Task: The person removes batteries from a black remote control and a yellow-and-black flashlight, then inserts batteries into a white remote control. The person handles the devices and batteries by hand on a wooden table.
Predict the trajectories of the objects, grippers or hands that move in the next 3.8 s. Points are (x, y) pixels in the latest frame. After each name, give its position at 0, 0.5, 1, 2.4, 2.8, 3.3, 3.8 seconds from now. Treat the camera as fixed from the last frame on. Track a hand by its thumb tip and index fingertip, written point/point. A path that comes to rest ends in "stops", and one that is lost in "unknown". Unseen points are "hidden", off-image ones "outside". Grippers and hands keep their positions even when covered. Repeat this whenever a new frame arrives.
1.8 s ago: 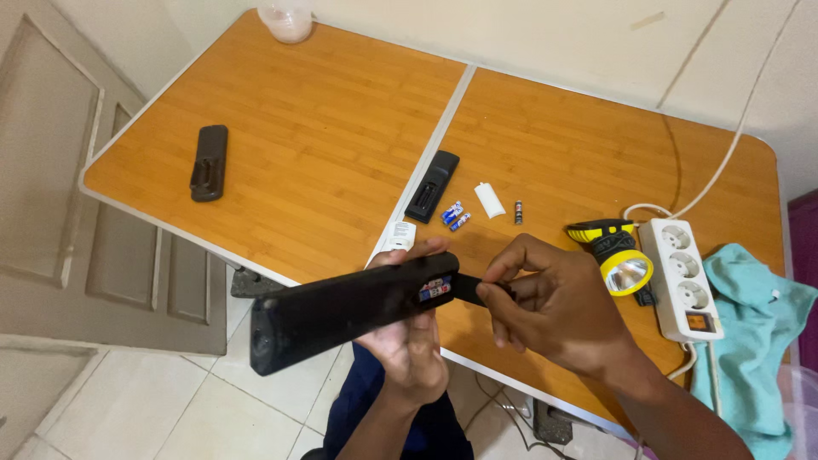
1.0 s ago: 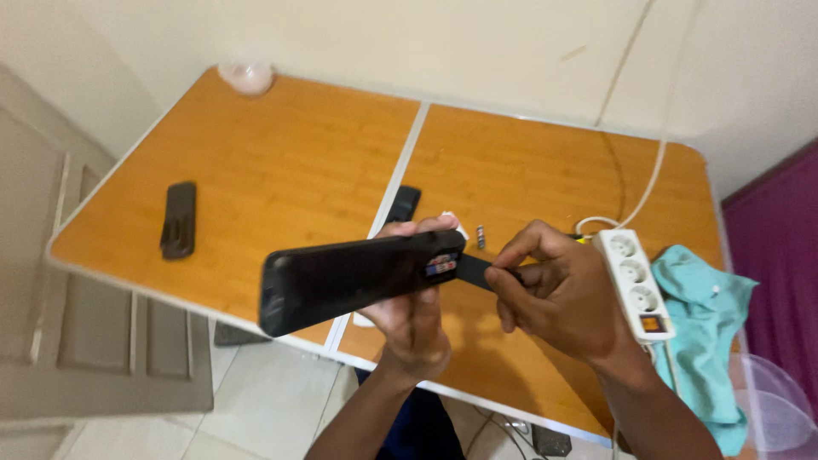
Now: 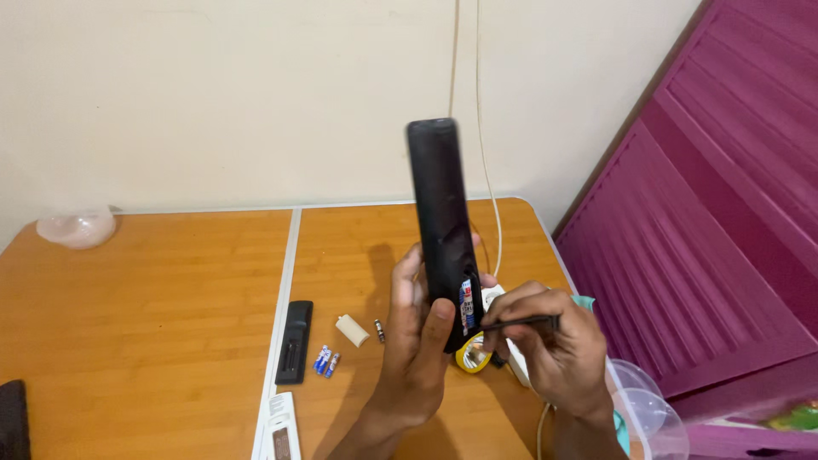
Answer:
black battery cover: (521, 322) (495, 337) (483, 344) (496, 370) (489, 360) (489, 363) (479, 374)
blue-and-white battery: (468, 304) (457, 305) (451, 304) (450, 315) (449, 316) stops
left hand: (445, 297)/(443, 237) (424, 283)/(449, 238) (424, 278)/(440, 236) (412, 291)/(436, 252) (417, 291)/(433, 252) (422, 289)/(438, 251) (416, 288)/(428, 251)
right hand: (509, 326)/(510, 315) (469, 337)/(476, 323) (454, 337)/(475, 326) (475, 357)/(493, 350) (465, 349)/(484, 339) (467, 350)/(480, 341) (453, 354)/(467, 344)

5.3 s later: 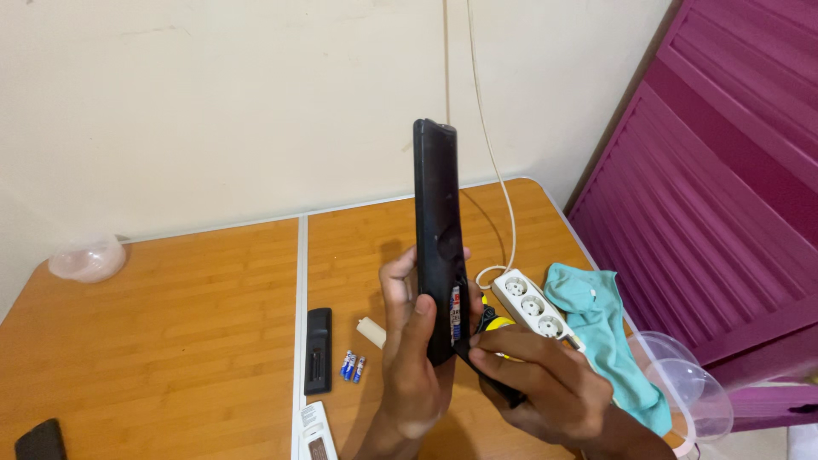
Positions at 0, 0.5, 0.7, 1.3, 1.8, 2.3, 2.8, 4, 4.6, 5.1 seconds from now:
long black remote control: (440, 240) (443, 247) (457, 250) (464, 250) (471, 253) (479, 255) (480, 255) (495, 260) (500, 265) (441, 235)
black battery cover: (496, 378) (503, 374) (530, 336) (516, 322) (525, 327) (531, 310) (527, 312) (507, 334) (514, 331) (532, 314)
blue-and-white battery: (456, 313) (458, 319) (466, 328) (472, 328) (475, 332) hidden hidden hidden hidden hidden
left hand: (421, 295)/(427, 249) (424, 302)/(434, 253) (433, 305)/(445, 258) (447, 306)/(447, 253) (455, 312)/(452, 258) (466, 312)/(461, 260) (466, 311)/(461, 256) (468, 333)/(468, 269) (474, 333)/(477, 277) (450, 305)/(431, 242)
right hand: (471, 361)/(481, 353) (479, 347)/(491, 343) (497, 328)/(513, 310) (506, 348)/(524, 309) (507, 329)/(523, 312) (519, 320)/(562, 292) (514, 314)/(533, 285) (511, 344)/(527, 348) (518, 331)/(528, 322) (528, 318)/(522, 296)

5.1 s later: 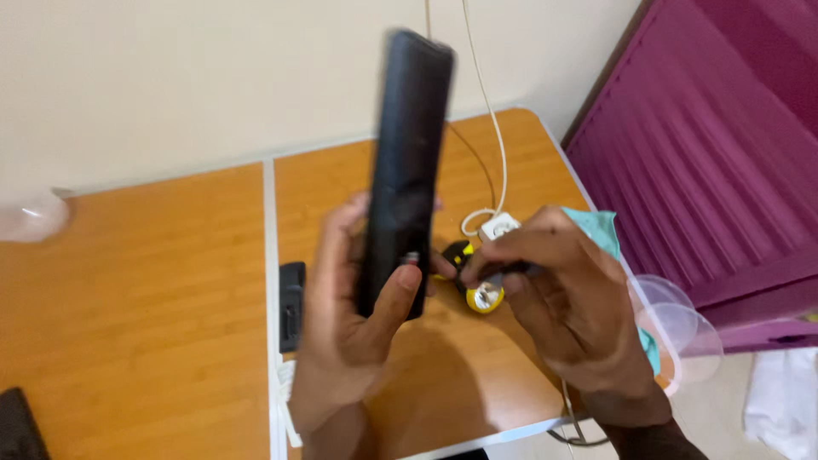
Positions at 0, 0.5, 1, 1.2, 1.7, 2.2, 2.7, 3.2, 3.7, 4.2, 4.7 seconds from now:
long black remote control: (404, 179) (367, 208) (438, 165) (439, 158) (417, 136) (311, 150) (200, 168) (245, 165) (304, 164) (318, 152) (345, 148)
black battery cover: (509, 270) (501, 245) (498, 285) (499, 283) (428, 324) (384, 349) (391, 360) (401, 355) (401, 355) (401, 355) hidden
white battery cover: (348, 290) (348, 290) (348, 290) (348, 290) (348, 290) (348, 290) (348, 290) hidden hidden hidden (491, 225)
blue-and-white battery: hidden hidden (447, 278) (448, 267) (435, 249) (339, 267) (252, 277) (271, 265) (317, 272) (351, 263) (417, 239)
left hand: (415, 260)/(393, 188) (364, 277)/(338, 192) (442, 260)/(415, 174) (450, 285)/(407, 179) (431, 240)/(410, 187) (327, 228)/(313, 200) (226, 239)/(214, 194) (240, 265)/(243, 199) (285, 259)/(293, 199) (320, 261)/(315, 198) (392, 256)/(348, 180)
right hand: (505, 273)/(498, 249) (498, 257)/(505, 228) (464, 297)/(459, 241) (467, 294)/(463, 242) (458, 297)/(457, 221) (404, 345)/(382, 348) (399, 352)/(379, 350) (364, 312)/(356, 299) (366, 300)/(368, 284) (356, 286)/(363, 266) (486, 245)/(496, 217)

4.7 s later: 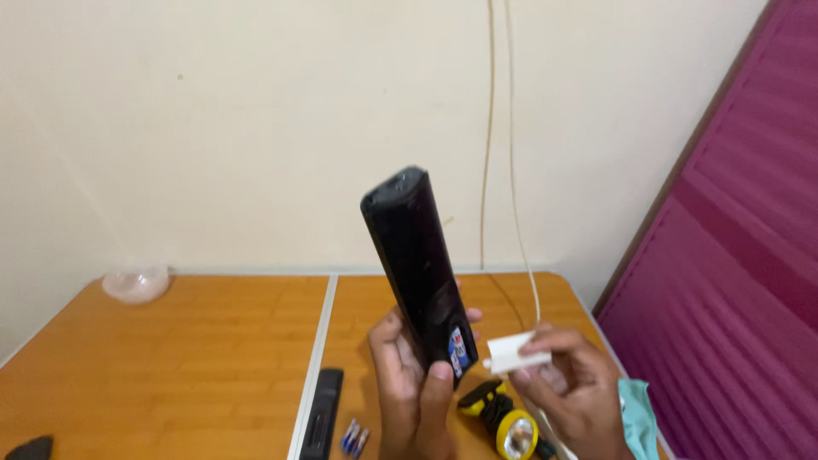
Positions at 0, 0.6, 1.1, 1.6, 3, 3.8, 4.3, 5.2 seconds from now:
long black remote control: (419, 275) (444, 279) (463, 282) (461, 280) (424, 284) (418, 282) (414, 286) (427, 278)
white battery cover: (518, 353) (551, 392) (535, 382) (518, 394) (490, 402) (504, 395) (491, 402) (513, 378)
blue-and-white battery: (459, 349) (478, 349) (486, 355) (484, 349) (467, 338) stops
left hand: (440, 357)/(415, 296) (459, 350)/(430, 294) (467, 349)/(449, 299) (465, 343)/(446, 298) (444, 340)/(427, 306) (441, 337)/(426, 305) (437, 339)/(423, 308) (443, 337)/(433, 304)
right hand: (512, 369)/(522, 346) (538, 376)/(543, 368) (534, 373)/(539, 353) (531, 403)/(539, 386) (512, 405)/(523, 395) (519, 409)/(525, 384) (507, 421)/(515, 405) (517, 375)/(534, 363)

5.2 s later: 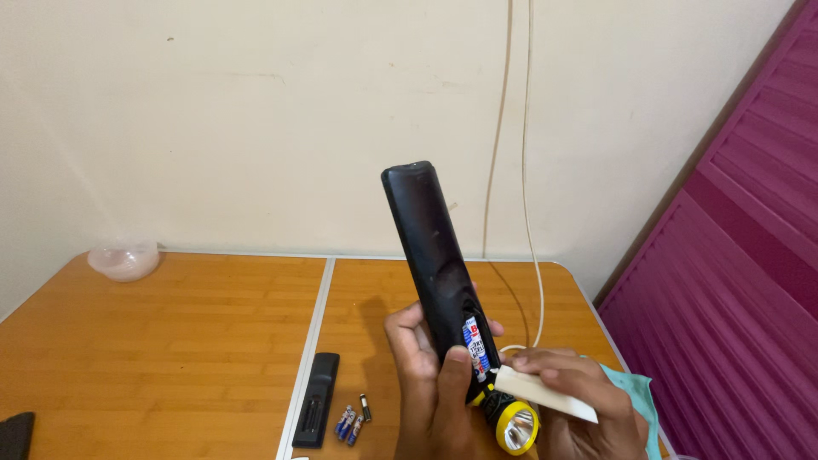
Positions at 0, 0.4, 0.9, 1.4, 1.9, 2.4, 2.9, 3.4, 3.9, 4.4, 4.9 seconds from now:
long black remote control: (440, 275) (446, 277) (493, 293) (489, 293) (505, 297) (500, 295) (515, 301) (520, 304) (520, 306) (518, 300) (494, 300)
white battery cover: (544, 395) (544, 402) (558, 372) (545, 372) (557, 375) (548, 380) (566, 366) (571, 357) (574, 357) (573, 353) (564, 361)
blue-and-white battery: (478, 346) (478, 351) (499, 359) (497, 356) hidden hidden hidden (515, 374) (516, 378) (513, 373) (485, 364)
left hand: (457, 339)/(444, 301) (458, 345)/(449, 300) (479, 356)/(475, 314) (477, 359)/(469, 313) (492, 364)/(486, 316) (486, 361)/(481, 315) (494, 374)/(490, 324) (493, 376)/(495, 327) (493, 379)/(496, 334) (493, 371)/(495, 329) (468, 335)/(465, 284)
right hand: (532, 381)/(552, 369) (539, 383)/(553, 382) (548, 360)/(566, 347) (531, 361)/(554, 351) (552, 357)/(567, 354) (533, 362)/(558, 358) (558, 359)/(562, 349) (565, 357)/(566, 346) (564, 354)/(568, 344) (562, 352)/(567, 341) (552, 360)/(543, 350)

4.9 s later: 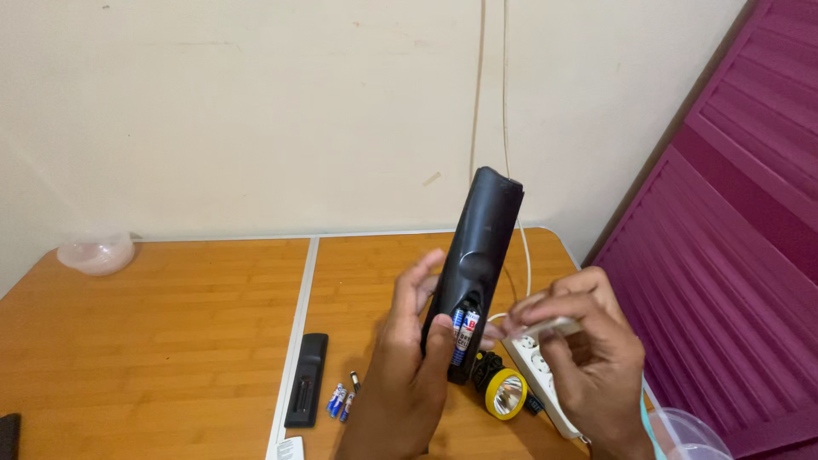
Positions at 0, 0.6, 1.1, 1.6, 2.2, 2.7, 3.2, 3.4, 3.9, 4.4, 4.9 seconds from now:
long black remote control: (473, 271) (462, 261) (468, 264) (465, 264) (290, 341) (275, 388) (278, 425) (277, 426) (298, 417) (361, 400) (373, 405)
white battery cover: (547, 328) (519, 359) (520, 367) (542, 374) (412, 383) hidden hidden hidden (373, 389) hidden hidden
blue-and-white battery: (465, 337) (471, 319) (474, 328) (494, 343) (365, 382) (338, 393) (335, 390) (338, 389) (332, 398) stops
left hand: (447, 308)/(443, 256) (460, 361)/(468, 263) (471, 360)/(471, 273) (457, 378)/(466, 277) (291, 455)/(292, 357) outside/(271, 410) outside/(274, 449) outside/(272, 453) outside/(293, 444) outside/(344, 428) outside/(388, 440)
right hand: (535, 328)/(526, 319) (488, 357)/(486, 293) (475, 357)/(486, 302) (493, 355)/(529, 328) (369, 385)/(369, 359) (338, 385)/(340, 377) (335, 383)/(336, 374) (347, 392)/(344, 378) (336, 406)/(332, 391) (370, 413)/(384, 416) (377, 412)/(396, 417)

